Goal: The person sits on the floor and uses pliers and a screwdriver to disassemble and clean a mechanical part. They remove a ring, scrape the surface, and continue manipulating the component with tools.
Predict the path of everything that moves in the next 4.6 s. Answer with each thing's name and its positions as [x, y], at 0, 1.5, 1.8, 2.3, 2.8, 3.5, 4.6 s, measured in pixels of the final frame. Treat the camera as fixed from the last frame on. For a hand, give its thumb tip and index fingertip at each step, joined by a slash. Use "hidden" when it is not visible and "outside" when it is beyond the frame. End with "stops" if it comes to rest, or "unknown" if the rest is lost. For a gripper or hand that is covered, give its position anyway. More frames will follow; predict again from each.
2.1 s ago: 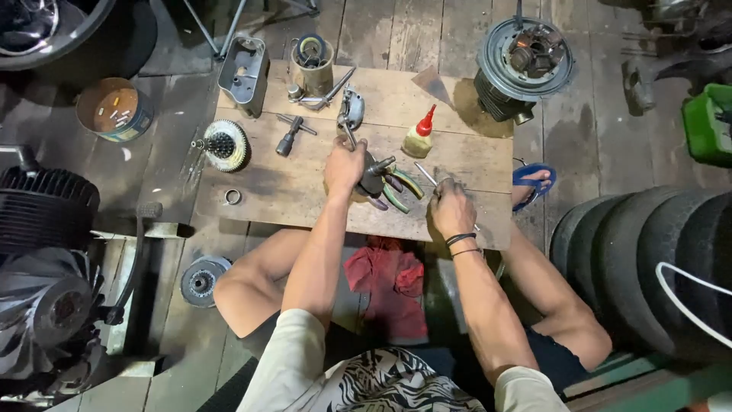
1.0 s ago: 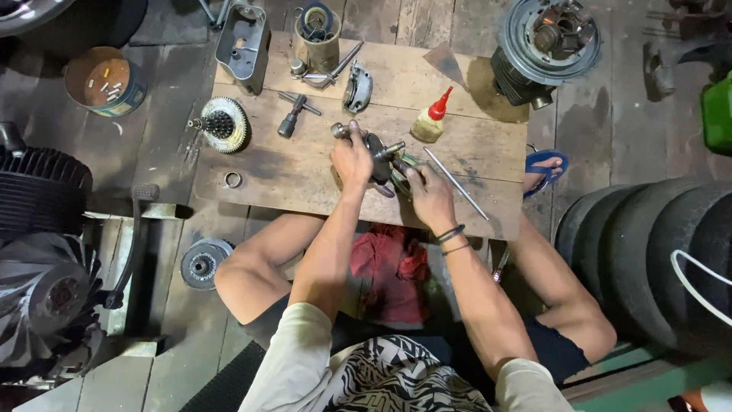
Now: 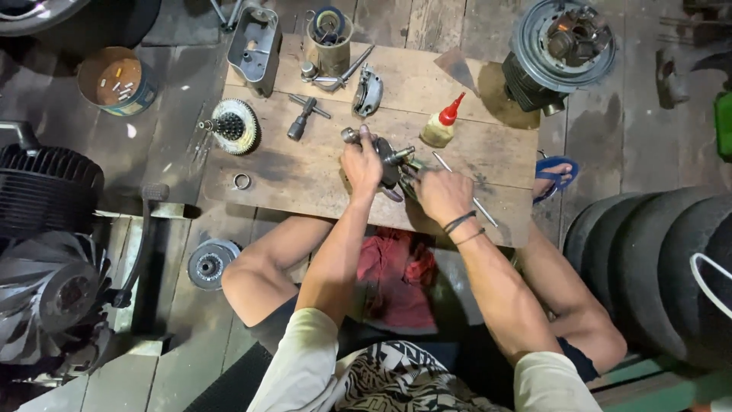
steel crankshaft with connecting rod: [385, 161] [387, 163] [389, 164] [388, 163] [386, 165] [368, 193] [360, 193]
small thin metal scraping tool: [409, 171] hidden hidden hidden [412, 171] [412, 201] [377, 166]
left hand: [365, 133]/[377, 143] [364, 131]/[378, 142] [366, 131]/[379, 142] [365, 130]/[378, 141] [360, 132]/[375, 145] [316, 165]/[337, 178] [320, 140]/[335, 157]
right hand: [416, 180]/[426, 187] [402, 177]/[413, 187] [403, 179]/[413, 191] [405, 177]/[415, 185] [428, 182]/[437, 190] [425, 201]/[416, 202] [391, 171]/[397, 170]

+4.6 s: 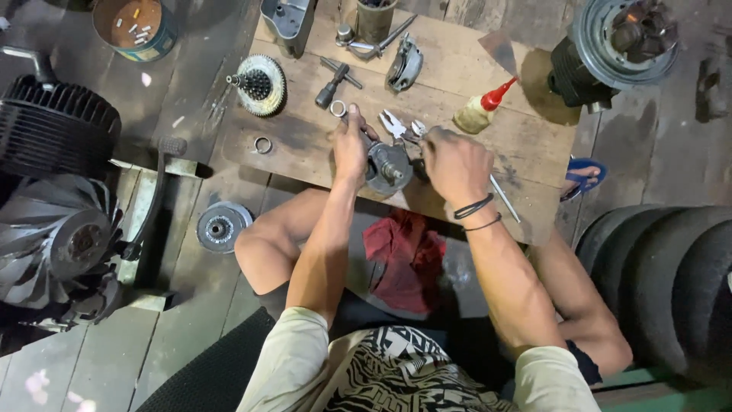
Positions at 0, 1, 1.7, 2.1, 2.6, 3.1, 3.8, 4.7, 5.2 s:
small thin metal scraping tool: [412, 142] [399, 148] hidden hidden hidden hidden [431, 179] [420, 160] [418, 178]
left hand: [352, 107]/[365, 127] [354, 109]/[366, 129] [354, 105]/[365, 123] [361, 103]/[370, 121] [357, 102]/[367, 117] [347, 103]/[356, 120] [354, 93]/[368, 112] [333, 103]/[347, 119] [324, 131]/[346, 143]
right hand: [426, 148]/[432, 148] [406, 139]/[409, 138] [394, 133]/[407, 137] [396, 136]/[405, 139] [399, 132]/[407, 136] [424, 142]/[426, 139] [434, 167]/[435, 171] [405, 161]/[411, 174] [395, 170]/[407, 180]

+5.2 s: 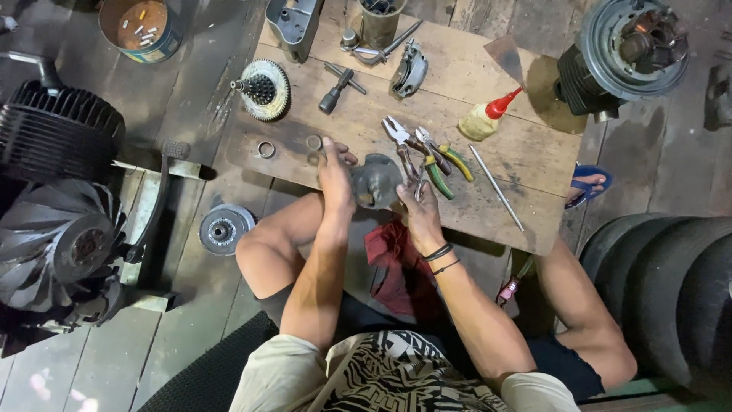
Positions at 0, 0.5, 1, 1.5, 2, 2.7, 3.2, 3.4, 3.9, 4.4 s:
steel crankshaft with connecting rod: [375, 182] [390, 198] [422, 209] [439, 228] [448, 241] [433, 212] [402, 199] [402, 192] [398, 189] [374, 200]
small thin metal scraping tool: [419, 188] [431, 194] [476, 211] [496, 214] [516, 216] [467, 212] [430, 201] [428, 198] [429, 192] [443, 163]
left hand: [325, 139]/[346, 151] [333, 167]/[354, 176] [358, 169]/[379, 176] [366, 183]/[390, 185] [364, 195]/[392, 203] [366, 164]/[383, 181] [362, 131]/[370, 152] [376, 123]/[378, 136] [383, 140]/[379, 142] [349, 153]/[354, 162]
right hand: [395, 179]/[408, 190] [406, 190]/[425, 201] [445, 212]/[462, 215] [503, 213]/[485, 227] [496, 215]/[485, 237] [443, 223]/[446, 209] [408, 206]/[410, 198] [417, 195]/[416, 189] [409, 183]/[405, 191] [440, 176]/[457, 175]

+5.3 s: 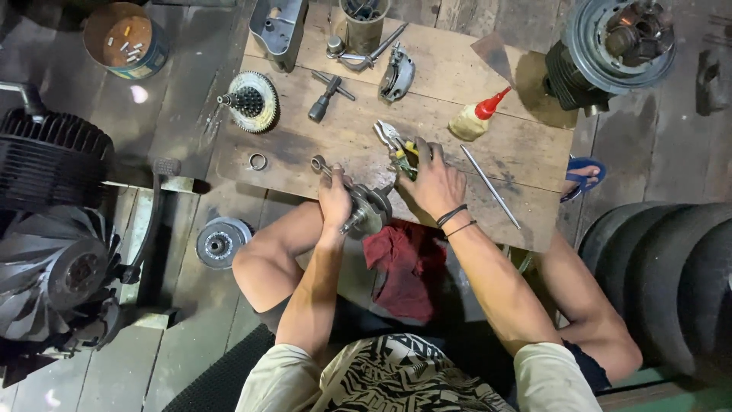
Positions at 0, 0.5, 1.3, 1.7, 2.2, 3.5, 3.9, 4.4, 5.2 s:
steel crankshaft with connecting rod: [368, 209] [365, 209] [364, 209] [417, 198] [432, 196] [425, 184] stops
small thin metal scraping tool: hidden hidden hidden hidden [466, 217] [457, 175] [461, 169] [456, 167] [454, 165]
brown-handled combination pliers: [393, 144] [377, 136] [332, 132] stops
green and yellow handled pliers: [404, 156] [390, 146] [349, 142] stops
left hand: [339, 166]/[347, 175] [338, 168]/[348, 177] [336, 167]/[345, 177] [381, 148]/[390, 165] [424, 151]/[420, 167] [470, 137]/[456, 139] [477, 138]/[463, 140] [472, 133]/[458, 140] [466, 135]/[453, 142]
right hand: [402, 177]/[418, 140] [393, 171]/[395, 131] [386, 149]/[405, 150] [426, 214]/[441, 190] [477, 219]/[476, 221] [459, 185]/[464, 184] [453, 183]/[462, 186] [462, 181]/[470, 193] [464, 180]/[472, 185]

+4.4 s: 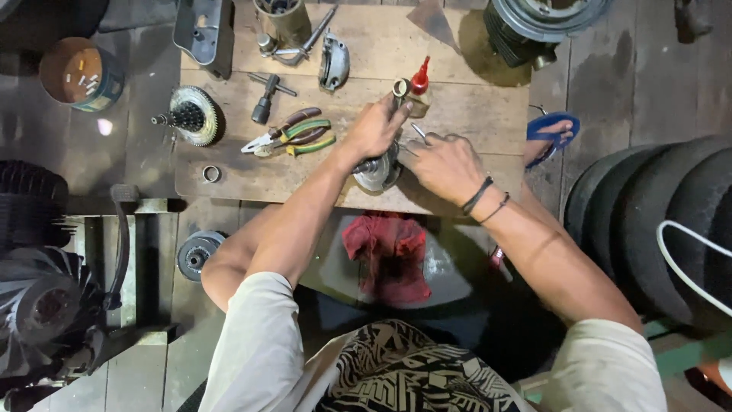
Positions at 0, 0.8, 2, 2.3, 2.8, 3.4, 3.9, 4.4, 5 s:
steel crankshaft with connecting rod: [376, 167] [377, 167] [377, 168] [375, 165] [376, 167] [376, 168] [379, 177] [398, 225] [427, 222]
small thin metal scraping tool: [404, 148] [401, 146] [405, 149] [405, 149] [410, 156] [421, 145] [469, 163] [444, 218] hidden
left hand: [411, 110]/[402, 119] [408, 112]/[399, 122] [410, 112]/[400, 124] [403, 110]/[396, 120] [402, 107]/[397, 118] [407, 109]/[400, 120] [379, 116]/[377, 137] [352, 151]/[367, 176] [456, 300]/[471, 299]
right hand: [412, 161]/[422, 172] [414, 159]/[423, 164] [412, 159]/[419, 159] [418, 157]/[425, 159] [419, 154]/[423, 155] [430, 140]/[431, 137] [472, 174]/[472, 174] [444, 224]/[419, 228] [471, 218]/[429, 232]

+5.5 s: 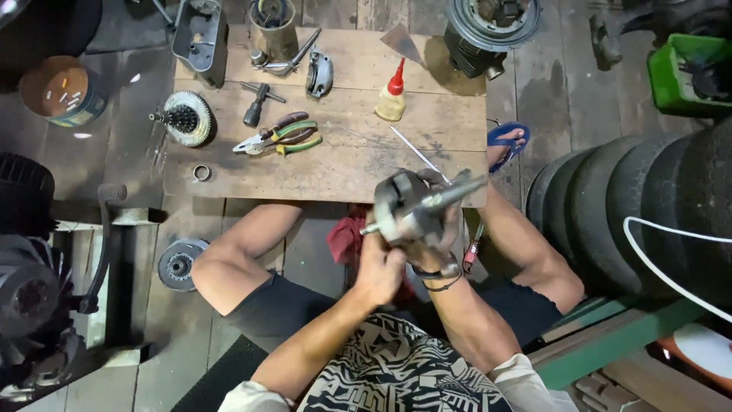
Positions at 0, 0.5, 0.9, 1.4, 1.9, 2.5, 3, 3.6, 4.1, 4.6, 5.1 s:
steel crankshaft with connecting rod: [407, 208] [372, 225] [376, 236] [383, 233] [381, 245] stops
small thin metal scraping tool: hidden [442, 214] [483, 167] [421, 200] [406, 225] [402, 233] [390, 237] [397, 240] [404, 241] stops
left hand: [402, 244]/[399, 208] [357, 237]/[368, 217] [360, 264]/[374, 192] [351, 230]/[392, 229] [361, 256]/[393, 213] [353, 248]/[402, 225] [334, 229]/[389, 237] [343, 242]/[403, 235] [349, 244]/[401, 235] stops
right hand: [449, 227]/[422, 206] [404, 214]/[395, 197] [499, 169]/[490, 164] [435, 203]/[432, 194] [429, 223]/[421, 220] [435, 233]/[421, 231] [415, 233]/[424, 230] [420, 238]/[422, 229] [421, 244]/[427, 231] [425, 251]/[428, 232] [429, 242]/[431, 235]

